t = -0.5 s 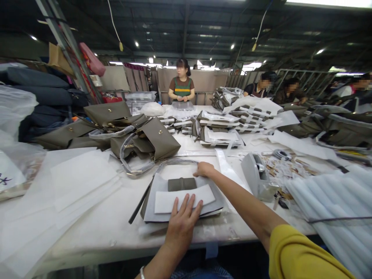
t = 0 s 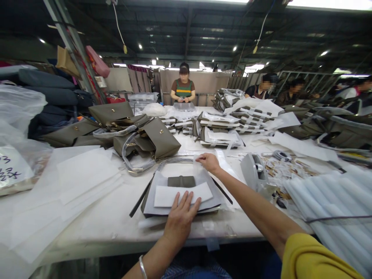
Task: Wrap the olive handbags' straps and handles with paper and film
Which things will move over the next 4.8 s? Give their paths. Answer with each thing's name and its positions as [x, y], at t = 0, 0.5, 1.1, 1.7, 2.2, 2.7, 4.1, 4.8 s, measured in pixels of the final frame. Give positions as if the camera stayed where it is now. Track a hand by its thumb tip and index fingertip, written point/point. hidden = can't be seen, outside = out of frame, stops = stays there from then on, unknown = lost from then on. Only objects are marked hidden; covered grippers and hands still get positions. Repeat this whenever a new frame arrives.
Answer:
clear film strip: [197, 167] [200, 185] [202, 185] [195, 164] [194, 160] [200, 182] [203, 188] [205, 190]
left hand: [191, 210]/[200, 199] [190, 209]/[199, 198] [190, 208]/[202, 195] [190, 208]/[203, 196] [190, 208]/[203, 196] [190, 208]/[199, 193] [195, 211]/[207, 199] [194, 211]/[208, 200]
right hand: [196, 160]/[196, 160] [208, 189]/[199, 187] [208, 195]/[202, 195] [193, 149]/[193, 153] [193, 144]/[192, 148] [209, 201]/[200, 201] [219, 224]/[212, 219] [220, 237]/[214, 235]

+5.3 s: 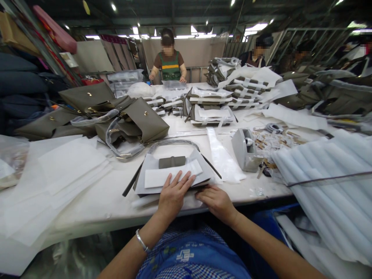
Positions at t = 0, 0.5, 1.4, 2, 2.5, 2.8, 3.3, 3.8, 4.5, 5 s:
right hand: [204, 198]/[195, 197] [207, 207]/[197, 206] [200, 181]/[193, 180] [193, 175]/[195, 177] [194, 175]/[195, 171] [192, 176]/[196, 172] [251, 145]/[250, 145] unknown

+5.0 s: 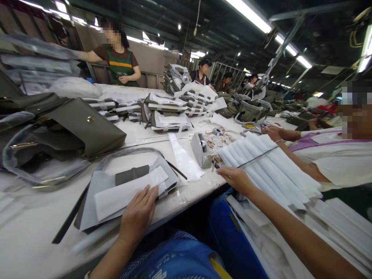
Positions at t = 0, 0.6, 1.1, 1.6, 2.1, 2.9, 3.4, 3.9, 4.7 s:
clear film strip: [156, 180] [156, 180] [154, 179] [154, 180] [152, 179] [151, 180] [148, 179] [152, 179] [158, 180]
left hand: [152, 200]/[158, 189] [152, 200]/[158, 189] [154, 200]/[158, 190] [153, 201]/[158, 189] [153, 201]/[157, 192] [160, 196]/[157, 191] [160, 196]/[157, 190] stops
right hand: [219, 174]/[216, 173] [167, 194]/[172, 186] [164, 195]/[165, 187] [168, 207]/[171, 199] [162, 195]/[164, 189] [165, 184]/[168, 186] [159, 186]/[160, 184] [156, 184]/[157, 173] [155, 180]/[149, 170]

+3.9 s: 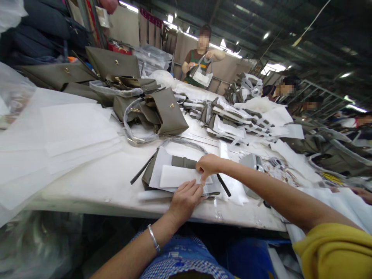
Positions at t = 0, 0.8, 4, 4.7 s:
clear film strip: [203, 177] [208, 181] hidden [214, 172]
left hand: [206, 196]/[204, 189] [207, 196]/[204, 189] [196, 197]/[201, 189] [170, 184]/[182, 178]
right hand: [201, 183]/[204, 173] [203, 179]/[201, 167] unknown

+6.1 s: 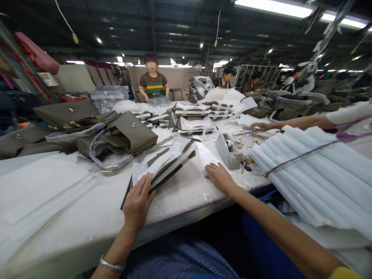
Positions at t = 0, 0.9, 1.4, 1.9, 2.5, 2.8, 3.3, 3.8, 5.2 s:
olive handbag wrapped in white paper and foam: [161, 165] [161, 162] [173, 165] [174, 171] [178, 173] stops
clear film strip: hidden hidden hidden [158, 163] [160, 167] [153, 164] [157, 177] [159, 178] [159, 180]
left hand: [153, 189]/[151, 175] [149, 186]/[144, 173] [162, 188]/[166, 176] [167, 197]/[174, 187] [167, 198]/[175, 189] [168, 199]/[175, 189] [169, 200]/[175, 189] [165, 200]/[165, 192] [167, 201]/[169, 188]
right hand: [206, 174]/[202, 170] [175, 199]/[174, 179] [172, 202]/[163, 200] [160, 159]/[163, 158] [153, 156]/[156, 157] [150, 157]/[151, 156] [163, 184]/[158, 187] [169, 190]/[162, 193] [182, 215]/[172, 211]

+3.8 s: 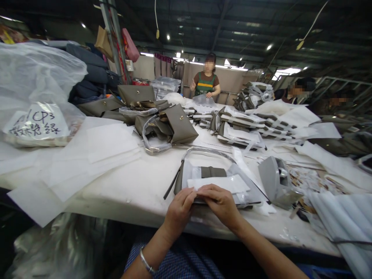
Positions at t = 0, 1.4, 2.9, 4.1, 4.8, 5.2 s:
right hand: [203, 195]/[196, 194] [207, 227]/[200, 217] [205, 225]/[197, 224] [208, 214]/[200, 212] [199, 188]/[198, 192] [198, 189]/[198, 185]

